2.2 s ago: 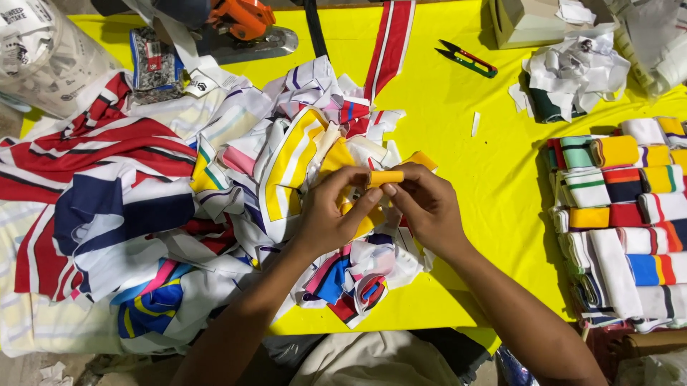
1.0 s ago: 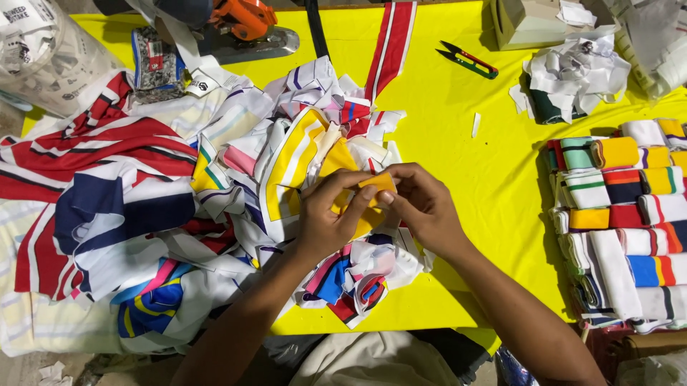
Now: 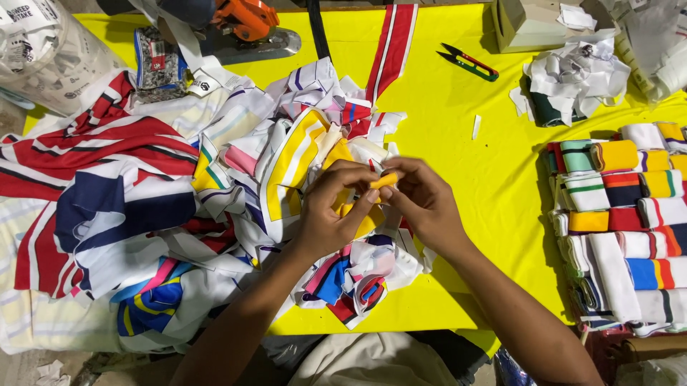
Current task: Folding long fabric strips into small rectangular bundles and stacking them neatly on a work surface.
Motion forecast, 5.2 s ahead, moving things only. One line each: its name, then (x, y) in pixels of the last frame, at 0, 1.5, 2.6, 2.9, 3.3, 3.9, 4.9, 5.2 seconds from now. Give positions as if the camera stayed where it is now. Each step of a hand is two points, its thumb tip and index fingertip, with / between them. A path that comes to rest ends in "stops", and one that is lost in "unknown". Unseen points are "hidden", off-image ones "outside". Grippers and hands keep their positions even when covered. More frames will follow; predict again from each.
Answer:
left hand: (377, 196)/(378, 176) (365, 188)/(358, 167) (370, 189)/(372, 175) (365, 185)/(362, 169) (372, 197)/(373, 176) (367, 191)/(363, 161) (368, 192)/(373, 177) (379, 194)/(377, 176)
right hand: (389, 193)/(382, 172) (392, 191)/(384, 172) (411, 183)/(388, 175) (383, 197)/(379, 167) (394, 193)/(387, 174) (387, 193)/(381, 171) (405, 191)/(385, 180) (389, 193)/(383, 168)

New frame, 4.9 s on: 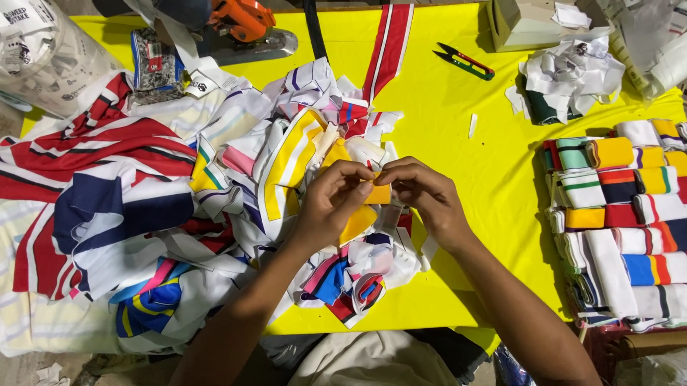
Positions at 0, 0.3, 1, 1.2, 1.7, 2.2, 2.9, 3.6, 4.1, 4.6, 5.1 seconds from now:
yellow fabric strip: (378, 192) (374, 185) (429, 188) (498, 190) (651, 206) (644, 212) (622, 210) stops
mint green fabric strip with dark stripe: hidden hidden hidden hidden (395, 184) (395, 184) (391, 183) (387, 182) (403, 165) (406, 146) (348, 123)
left hand: (367, 191)/(372, 175) (377, 192)/(376, 175) (426, 196)/(421, 195) (498, 195)/(489, 192) (639, 206)/(629, 210) (632, 215)/(635, 200) (468, 197)/(466, 198) (377, 188)/(373, 168) (379, 198)/(374, 176) (400, 169)/(404, 153) (361, 153)/(339, 113)
right hand: (404, 190)/(383, 179) (388, 192)/(382, 167) (435, 194)/(431, 178) (511, 199)/(505, 181) (667, 211)/(660, 196) (650, 217)/(671, 206) (540, 190)/(525, 157) (393, 179)/(386, 167) (442, 144)/(435, 140) (438, 153)/(438, 130) (365, 201)/(373, 141)

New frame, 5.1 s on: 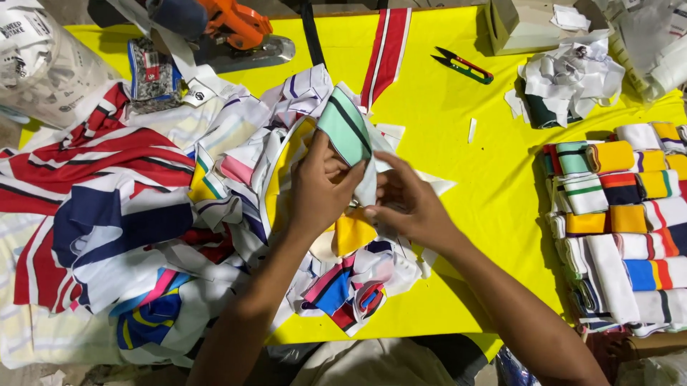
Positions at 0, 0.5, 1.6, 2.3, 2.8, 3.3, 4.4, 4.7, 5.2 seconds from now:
mint green fabric strip with dark stripe: (350, 134) (347, 148) (394, 171) (419, 175) (419, 161) (390, 161) (373, 164) (377, 175) (373, 167)
left hand: (364, 166)/(342, 126) (348, 167)/(322, 136) (370, 181)/(355, 172) (404, 237)/(397, 239) (387, 224)/(398, 217) (368, 211)/(385, 158) (350, 175)/(357, 152) (365, 213)/(393, 170) (359, 188)/(364, 145)
right hand: (369, 212)/(376, 153) (400, 179)/(385, 174) (437, 173)/(420, 163) (439, 135)/(439, 117) (477, 110)/(492, 85) (409, 150)/(398, 121) (395, 185)/(372, 177) (385, 200)/(368, 197) (389, 195)/(377, 162)

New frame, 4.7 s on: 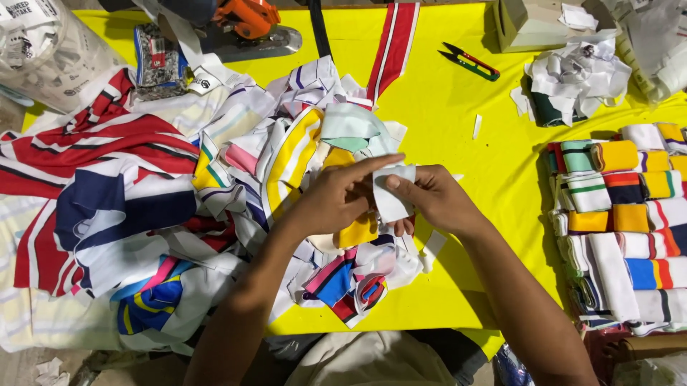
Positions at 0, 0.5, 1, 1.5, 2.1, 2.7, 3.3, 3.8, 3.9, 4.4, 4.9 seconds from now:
left hand: (369, 203)/(398, 160) (364, 178)/(371, 134) (376, 185)/(380, 188) (369, 176)/(374, 174) (376, 182)/(373, 161) (381, 179)/(381, 173) (377, 175)/(375, 147) (379, 176)/(382, 160) (380, 179)/(382, 158) (381, 182)/(382, 166) (382, 183)/(386, 170)
right hand: (389, 190)/(372, 188) (394, 185)/(383, 152) (424, 161)/(416, 135) (397, 182)/(398, 169) (402, 178)/(399, 162) (405, 177)/(397, 167) (407, 176)/(400, 160) (402, 179)/(395, 163) (399, 181)/(395, 161) (401, 179)/(393, 164) (402, 180)/(393, 170)

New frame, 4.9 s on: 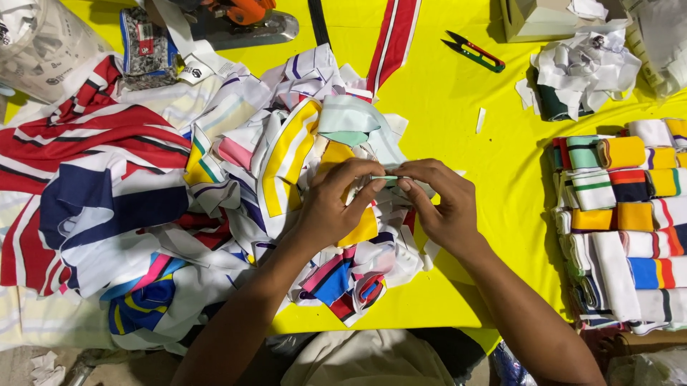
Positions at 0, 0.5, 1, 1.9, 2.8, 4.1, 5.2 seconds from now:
left hand: (381, 188)/(385, 173) (385, 193)/(381, 158) (386, 193)/(384, 158) (382, 186)/(383, 168) (391, 196)/(386, 161) (386, 193)/(383, 172) (381, 184)/(377, 156)
right hand: (402, 184)/(393, 173) (413, 179)/(409, 163) (416, 176)/(412, 160) (400, 186)/(394, 172) (414, 182)/(410, 169) (401, 185)/(394, 169) (402, 185)/(395, 163)

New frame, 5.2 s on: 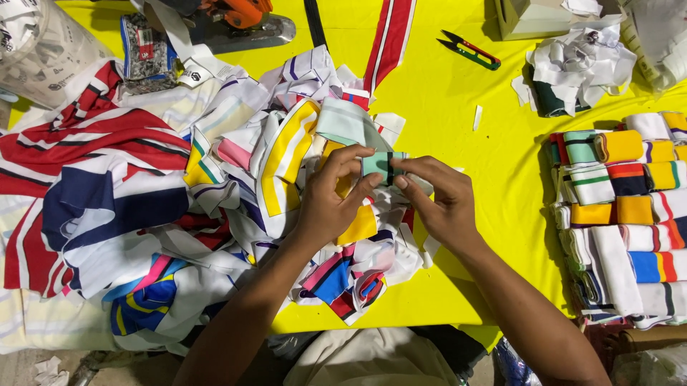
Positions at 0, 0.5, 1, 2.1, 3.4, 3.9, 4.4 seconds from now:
mint green fabric strip with dark stripe: (382, 166) (385, 170) (380, 174) (382, 169) (391, 181) (395, 180) (396, 184)
left hand: (378, 180)/(374, 153) (384, 192)/(379, 160) (374, 176)/(375, 161) (384, 182)/(382, 154) (383, 186)/(387, 176) stops
right hand: (400, 181)/(392, 160) (405, 177)/(403, 151) (402, 181)/(410, 144) (411, 174)/(401, 160) (478, 285)/(435, 251) unknown

